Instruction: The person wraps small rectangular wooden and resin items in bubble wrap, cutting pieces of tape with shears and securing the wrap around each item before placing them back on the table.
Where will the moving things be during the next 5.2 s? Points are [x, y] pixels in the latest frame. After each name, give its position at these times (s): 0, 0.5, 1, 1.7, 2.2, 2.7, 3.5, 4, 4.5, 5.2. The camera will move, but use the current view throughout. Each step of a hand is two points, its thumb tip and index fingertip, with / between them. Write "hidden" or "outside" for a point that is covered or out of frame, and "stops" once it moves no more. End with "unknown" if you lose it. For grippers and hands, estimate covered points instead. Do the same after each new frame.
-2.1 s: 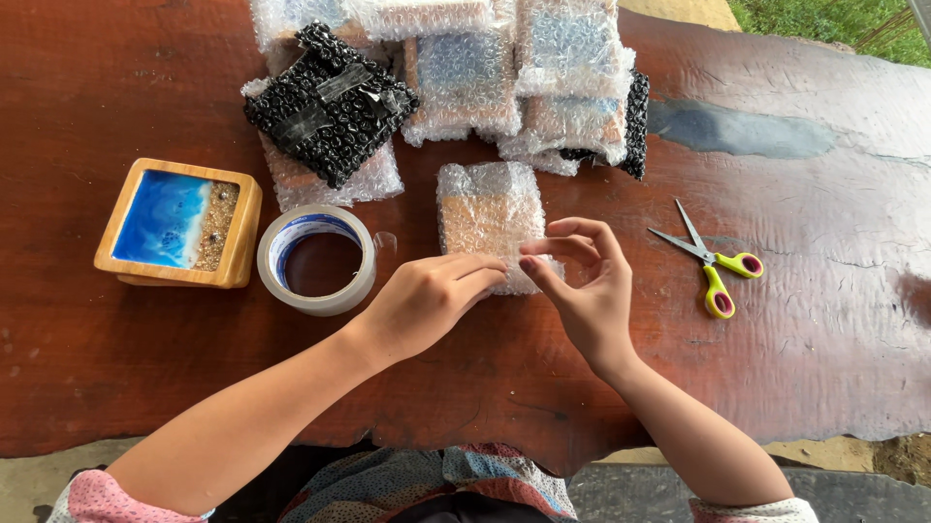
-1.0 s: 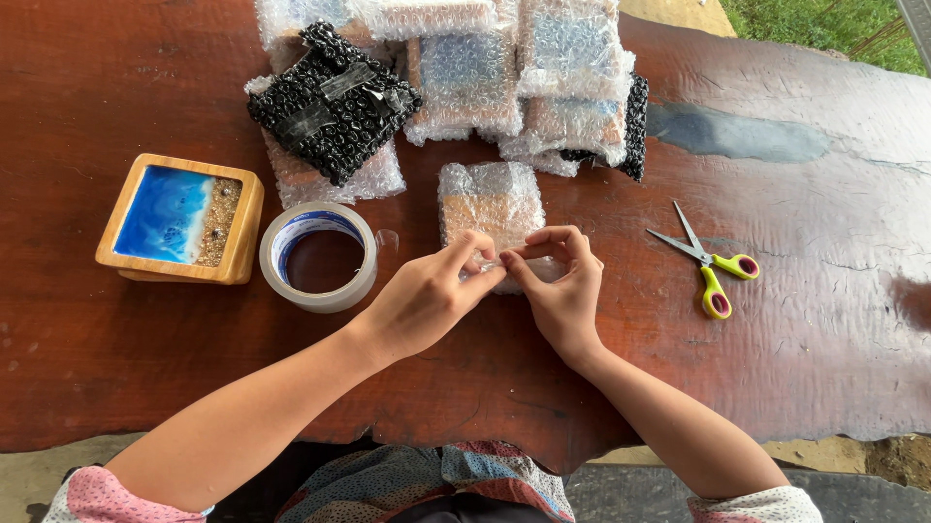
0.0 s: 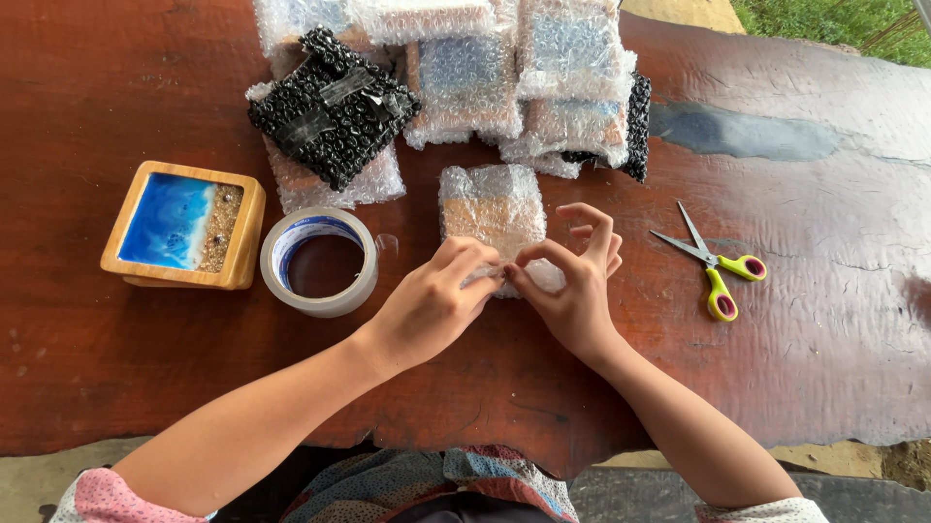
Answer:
coaster in clear bubble wrap: [493, 228] [493, 226] [494, 227] [497, 250] stops
roll of clear tape: [320, 261] [320, 261] [320, 261] [320, 261] [367, 274] [419, 317] [384, 308] [391, 305] [392, 303] [397, 298]
left hand: [484, 283]/[486, 286] [485, 280]/[488, 282] [485, 287]/[486, 292] [482, 288]/[462, 269] [392, 310]/[372, 305] [438, 349]/[423, 340] [434, 320]/[408, 325] [419, 308]/[373, 243] [420, 292]/[452, 215] [418, 303]/[443, 215]
right hand: [504, 266]/[526, 264] [504, 268]/[504, 255] [514, 266]/[500, 238] [558, 238]/[557, 200] [519, 281]/[531, 246] [461, 272]/[467, 260] [467, 347]/[478, 347] [449, 228]/[454, 233] [460, 208]/[460, 207] [735, 287]/[741, 269]

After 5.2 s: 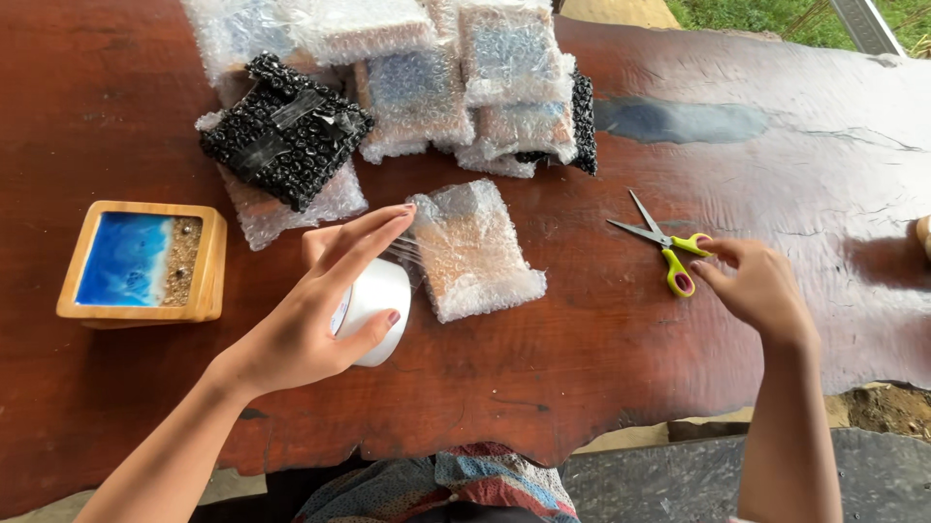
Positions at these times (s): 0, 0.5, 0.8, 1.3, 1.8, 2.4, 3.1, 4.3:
roll of clear tape: [370, 311] [349, 317] [334, 322] [326, 325] [325, 328] [324, 327] [333, 341] [303, 331]
yellow-green handled scissors: [668, 243] [665, 250] [680, 247] [475, 276] [434, 273] [434, 279] [429, 296] [676, 269]
strip of clear tape: hidden hidden hidden hidden hidden hidden [375, 260] [391, 223]
left hand: [391, 313]/[405, 226] [374, 312]/[376, 214] [370, 315]/[366, 215] [372, 327]/[361, 218] [376, 335]/[368, 225] [374, 338]/[369, 222] [374, 354]/[370, 222] [351, 341]/[380, 213]
right hand: [690, 264]/[694, 247] [676, 280]/[690, 259] [699, 290]/[660, 267] [498, 333]/[485, 270] [462, 326]/[454, 270] [466, 319]/[475, 281] [471, 327]/[479, 293] [665, 258]/[713, 236]

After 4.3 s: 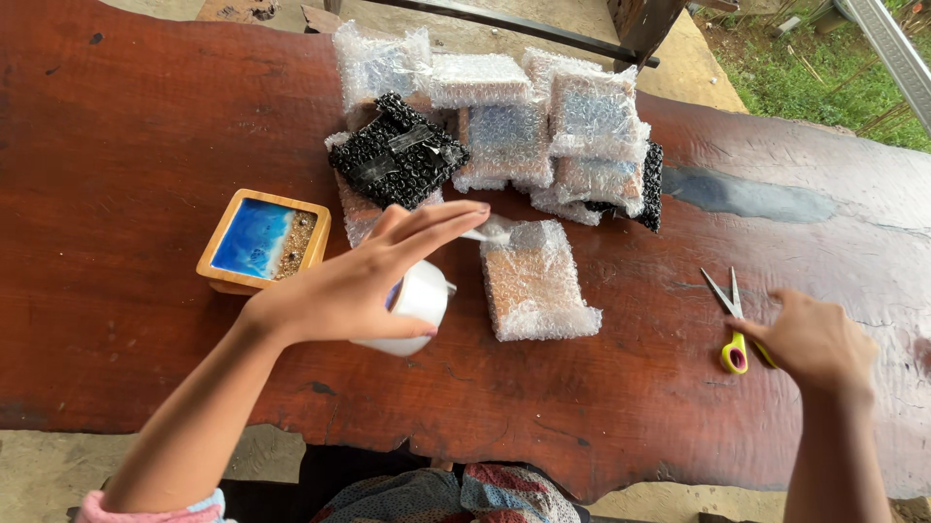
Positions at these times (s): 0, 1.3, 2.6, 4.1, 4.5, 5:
coaster in clear bubble wrap: [534, 282] [534, 282] [534, 282] [525, 282] [514, 283] [525, 287]
roll of clear tape: [406, 307] [274, 257] [266, 243] stops
yellow-green handled scissors: [738, 318] [760, 308] stops
strip of clear tape: [489, 232] [383, 167] [603, 182] [658, 209] [620, 204] [633, 204]
left hand: [432, 329]/[485, 221] [342, 288]/[378, 157] [493, 239]/[495, 233] [512, 262]/[508, 253] [513, 254]/[508, 243] [522, 254]/[518, 242]
right hand: [721, 317]/[773, 305] [669, 312]/[703, 274] [585, 242]/[607, 196] [565, 252]/[660, 202] [562, 254]/[624, 211] [576, 252]/[641, 207]

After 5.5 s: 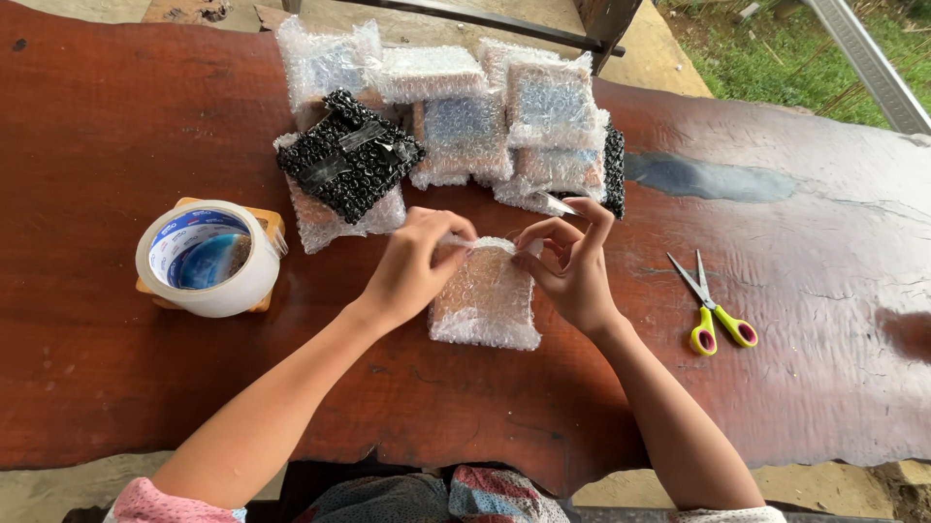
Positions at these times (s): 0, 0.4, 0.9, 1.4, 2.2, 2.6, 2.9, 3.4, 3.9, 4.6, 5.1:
coaster in clear bubble wrap: [484, 293] [484, 303] [484, 301] [497, 318] [498, 330] stops
strip of clear tape: [557, 205] [528, 222] [505, 256] [526, 247] [496, 283] [498, 283] [500, 283] [502, 283] [502, 289] [496, 295] hidden
left hand: [466, 251]/[471, 240] [466, 262]/[478, 257] [468, 280]/[478, 268] [483, 296]/[498, 292] [485, 304]/[485, 271] [486, 306]/[487, 279] [484, 311]/[488, 283] [484, 309]/[487, 282] [485, 309]/[487, 286] [487, 310]/[499, 260] [486, 307]/[495, 275]
right hand: [511, 256]/[563, 206] [502, 262]/[542, 221] [509, 278]/[524, 251] [535, 237]/[528, 245] [504, 271]/[502, 278] [499, 278]/[498, 275] [496, 290]/[501, 276] [503, 262]/[511, 267] [502, 270]/[510, 263] [500, 274]/[514, 285] [508, 314]/[502, 282]

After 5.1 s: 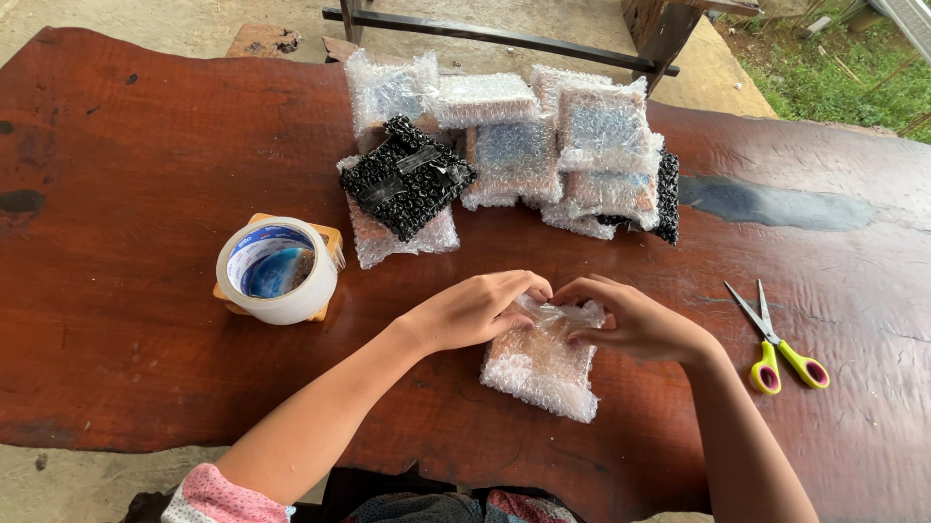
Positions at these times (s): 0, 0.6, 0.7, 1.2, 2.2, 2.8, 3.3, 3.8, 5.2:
coaster in clear bubble wrap: [543, 356] [525, 314] stops
left hand: [535, 329]/[545, 297] [514, 281]/[525, 261] [514, 282]/[526, 262] [514, 281]/[526, 265] [512, 305]/[526, 257] [508, 302]/[524, 271] [510, 301]/[517, 281] [506, 302]/[504, 296] [509, 299]/[501, 293]
right hand: [557, 338]/[552, 305] [543, 293]/[537, 250] [545, 295]/[538, 258] [540, 293]/[534, 263] [530, 286]/[531, 271] [528, 289]/[530, 289] [554, 308]/[532, 309] [564, 292]/[530, 304] [570, 281]/[541, 255]

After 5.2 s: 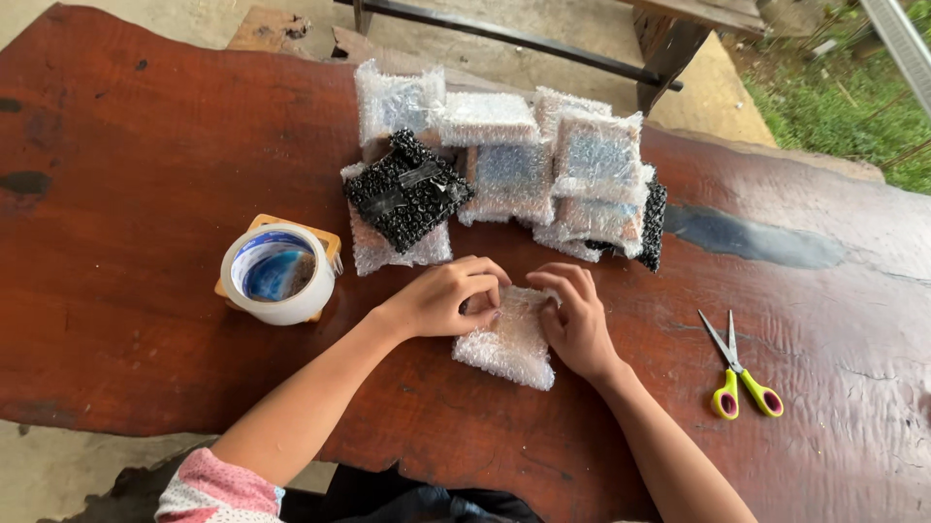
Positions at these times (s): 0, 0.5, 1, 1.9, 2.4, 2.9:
coaster in clear bubble wrap: [506, 334] [510, 336] [514, 331] [529, 283] [534, 297] [531, 298]
left hand: [495, 314]/[487, 308] [508, 371]/[533, 297] [499, 373]/[517, 291] [510, 303]/[505, 246] [514, 309]/[511, 264] [515, 310]/[510, 267]
right hand: [553, 301]/[528, 276] [550, 298]/[542, 281] [583, 315]/[550, 276] [561, 310]/[567, 292] [543, 328]/[562, 270] [517, 344]/[544, 271]

